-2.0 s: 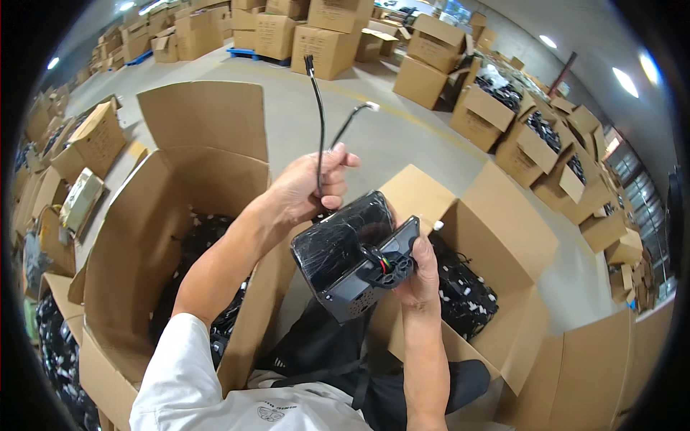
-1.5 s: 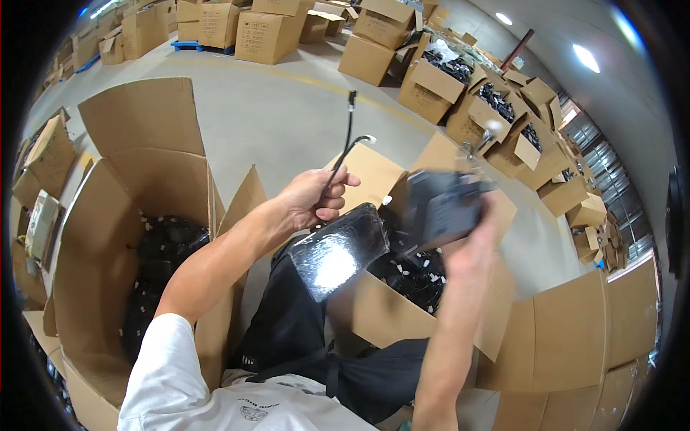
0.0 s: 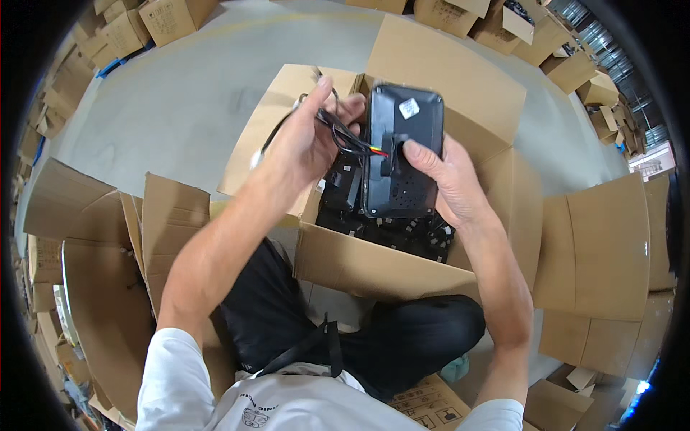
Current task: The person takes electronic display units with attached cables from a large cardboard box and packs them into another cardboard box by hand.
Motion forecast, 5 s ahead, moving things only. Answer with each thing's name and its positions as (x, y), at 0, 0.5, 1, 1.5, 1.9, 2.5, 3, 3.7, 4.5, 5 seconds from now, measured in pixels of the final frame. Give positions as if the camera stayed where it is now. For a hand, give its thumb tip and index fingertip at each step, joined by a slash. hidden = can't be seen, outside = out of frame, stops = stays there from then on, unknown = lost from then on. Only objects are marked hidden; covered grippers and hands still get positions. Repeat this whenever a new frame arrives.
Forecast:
black display unit with cables: (403, 151) (378, 200) (386, 198) hidden hidden hidden hidden hidden hidden hidden
black display unit with cables: hidden hidden hidden hidden hidden (184, 368) (93, 303) (428, 140) (344, 198) hidden
black display unit with cables: hidden hidden hidden hidden hidden hidden hidden (282, 216) (406, 229) (386, 216)
left hand: (324, 87)/(351, 103) (363, 150)/(345, 140) (352, 152)/(340, 135) (100, 262)/(105, 250) (204, 309)/(187, 313) (167, 320)/(169, 333) (51, 246)/(61, 237) (220, 239)/(96, 163) (350, 222)/(391, 194) (403, 247)/(399, 191)
right hand: (409, 143)/(399, 131) (377, 192)/(382, 191) (372, 190)/(375, 190) (404, 185)/(414, 187) (422, 213)/(427, 207) (401, 214)/(403, 203) (134, 297)/(107, 241) (492, 20)/(464, 72) (481, 188)/(456, 195) (458, 216)/(438, 209)

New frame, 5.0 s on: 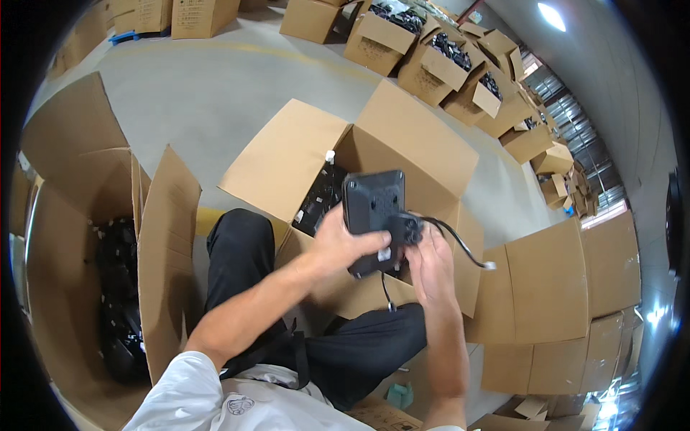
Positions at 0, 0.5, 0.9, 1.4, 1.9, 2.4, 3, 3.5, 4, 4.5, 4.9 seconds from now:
black display unit with cables: (374, 221) (441, 216) (441, 168) (370, 237) (364, 235) hidden hidden hidden hidden hidden (363, 239)
black display unit with cables: hidden hidden hidden hidden hidden hidden (111, 333) (121, 218) (227, 151) (289, 200) (290, 324)
black display unit with cables: hidden hidden hidden hidden hidden hidden hidden hidden (146, 337) (112, 266) (234, 322)
left hand: (388, 239)/(386, 204) (403, 161)/(412, 155) (401, 217)/(399, 214) (350, 222)/(350, 220) (349, 224)/(352, 217) (87, 236)/(84, 233) (100, 322)/(99, 312) (91, 235)/(102, 238) (158, 324)/(139, 323) (108, 280)/(108, 263) (194, 330)/(214, 295)
right hand: (424, 226)/(409, 222) (452, 222)/(462, 197) (458, 179)/(450, 178) (365, 251)/(362, 252) (356, 243)/(360, 251) (387, 246)/(395, 251) (336, 214)/(333, 206) (109, 226)/(126, 207) (225, 170)/(237, 141) (306, 223)/(290, 203) (285, 328)/(245, 308)

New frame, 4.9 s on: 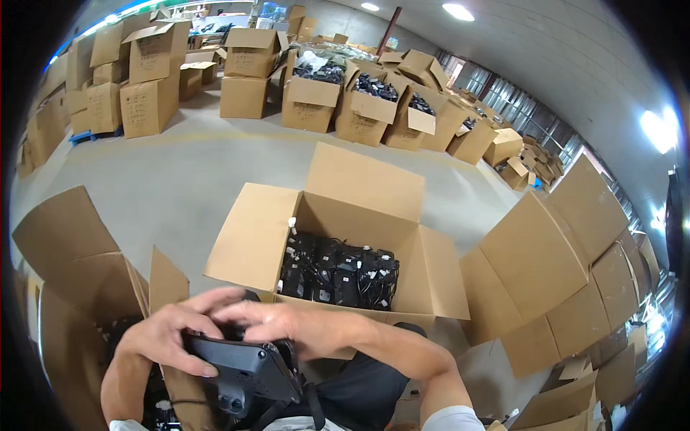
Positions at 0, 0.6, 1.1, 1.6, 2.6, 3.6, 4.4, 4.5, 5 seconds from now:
black display unit with cables: (243, 369) (289, 360) (285, 398) (297, 362) (399, 270) (384, 277) (366, 304) (365, 301) (362, 297)
left hand: (213, 381)/(222, 351) (295, 355)/(292, 338) (277, 376)/(271, 366) (287, 329)/(292, 314) (364, 303)/(365, 300) (368, 314)/(370, 314) (343, 301)/(349, 287) (339, 307)/(349, 286) (359, 318)/(365, 290)
right hand: (285, 367)/(248, 354) (319, 337)/(307, 340) (313, 380)/(307, 376) (309, 383)/(305, 344) (399, 265)/(403, 270) (387, 271)/(386, 280) (366, 303)/(370, 309) (367, 301)/(370, 303) (364, 294)/(371, 300)

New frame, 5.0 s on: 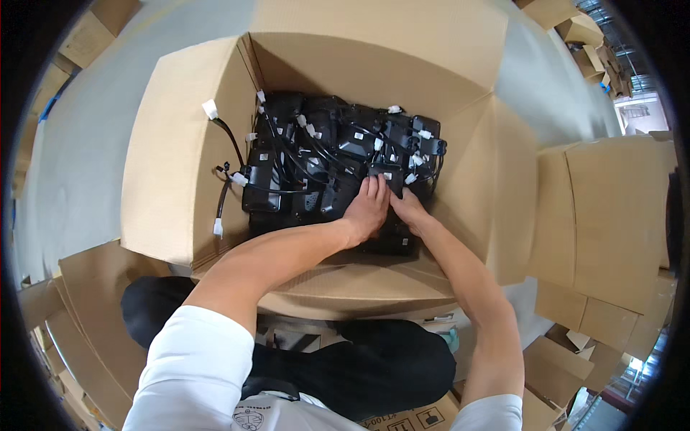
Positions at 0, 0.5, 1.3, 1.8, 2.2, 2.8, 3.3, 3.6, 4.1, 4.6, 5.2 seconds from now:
black display unit with cables: (385, 189) hidden hidden hidden hidden hidden hidden hidden hidden hidden (399, 203)
black display unit with cables: hidden hidden (171, 286) (174, 283) (181, 284) (130, 329) (92, 374) (107, 366) (142, 397) (636, 151) (432, 193)
black display unit with cables: hidden hidden hidden hidden hidden (129, 321) (69, 362) (82, 371) (90, 406) hidden hidden
left hand: (376, 226)/(389, 183) (330, 225)/(335, 170) (179, 333)/(173, 335) (183, 300)/(163, 291) (174, 286)/(163, 279) (141, 343)/(135, 337) (94, 397)/(72, 392) (113, 389)/(81, 376) (63, 369)/(73, 335) (354, 395)/(394, 267) (386, 211)/(389, 199)
right hand: (389, 184)/(400, 188) (388, 180)/(395, 179) (434, 217)/(442, 217) (440, 221)/(449, 220) (441, 220)/(452, 221) (376, 222)/(381, 211) (72, 376)/(70, 353) (116, 406)/(100, 366) outside unknown

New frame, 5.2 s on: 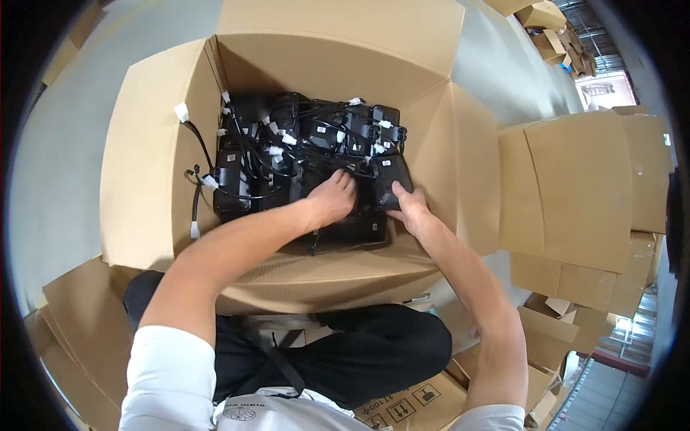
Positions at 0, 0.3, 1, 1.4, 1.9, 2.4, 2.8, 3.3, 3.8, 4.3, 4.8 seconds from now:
black display unit with cables: hidden hidden hidden hidden hidden hidden hidden (143, 328) (67, 374) (60, 325) hidden
black display unit with cables: hidden hidden hidden hidden hidden hidden hidden hidden hidden (181, 348) (83, 375)
left hand: (350, 201)/(352, 189) (341, 207)/(352, 188) (383, 184)/(378, 169) (378, 133)/(383, 114) (340, 124)/(350, 114) (67, 219)/(51, 166) (106, 385)/(107, 387) (138, 332)/(137, 327) (67, 386)/(66, 361) (167, 330)/(169, 339) (92, 383)/(83, 368)
right hand: (398, 186)/(403, 192) (387, 192)/(397, 195) (394, 202)/(395, 169) (389, 198)/(391, 173) (383, 225)/(390, 173) (381, 177)/(384, 161) (405, 190)/(406, 162) (379, 220)/(377, 195) (82, 395)/(58, 362) (68, 363)/(59, 320) unknown

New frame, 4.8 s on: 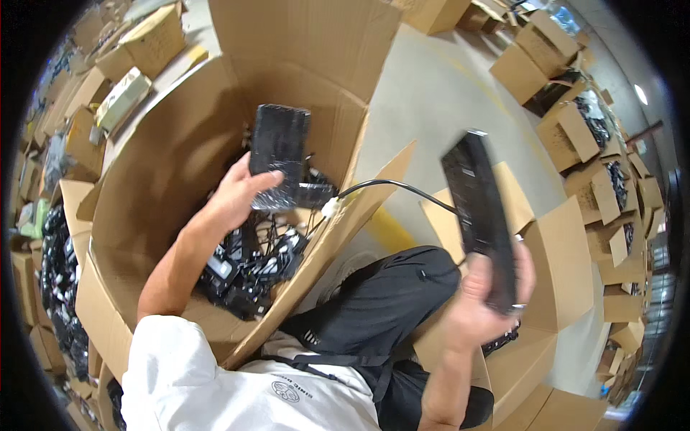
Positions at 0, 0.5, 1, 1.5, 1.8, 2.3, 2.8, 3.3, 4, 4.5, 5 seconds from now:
black display unit with cables: (482, 221) (468, 228) (607, 301) (562, 289) hidden hidden hidden hidden hidden hidden hidden
black display unit with cables: (278, 157) (488, 265) (586, 315) (551, 302) (508, 319) hidden hidden hidden hidden hidden hidden
black display unit with cables: hidden hidden hidden hidden hidden hidden hidden hidden hidden (300, 182) (440, 242)
black display unit with cables: hidden hidden hidden hidden hidden hidden hidden hidden hidden (268, 191) (414, 188)
left hand: (280, 176)/(282, 158) (471, 314)/(473, 252) (609, 265)/(592, 274) (547, 302)/(544, 275) (533, 289)/(531, 271) (537, 273)/(533, 257) (455, 166)/(462, 148) (269, 206)/(254, 189) (291, 176)/(295, 167) (266, 164)/(252, 166) (366, 179)/(349, 177)
right hand: (486, 257)/(512, 232) (458, 367)/(495, 350) (612, 327)/(607, 319) (561, 312)/(569, 306) (512, 322)/(527, 314) (435, 300)/(436, 305) (472, 326)/(472, 321) (488, 350)/(486, 352) (485, 349)/(485, 349) (484, 333)/(486, 327) (458, 277)/(414, 215)

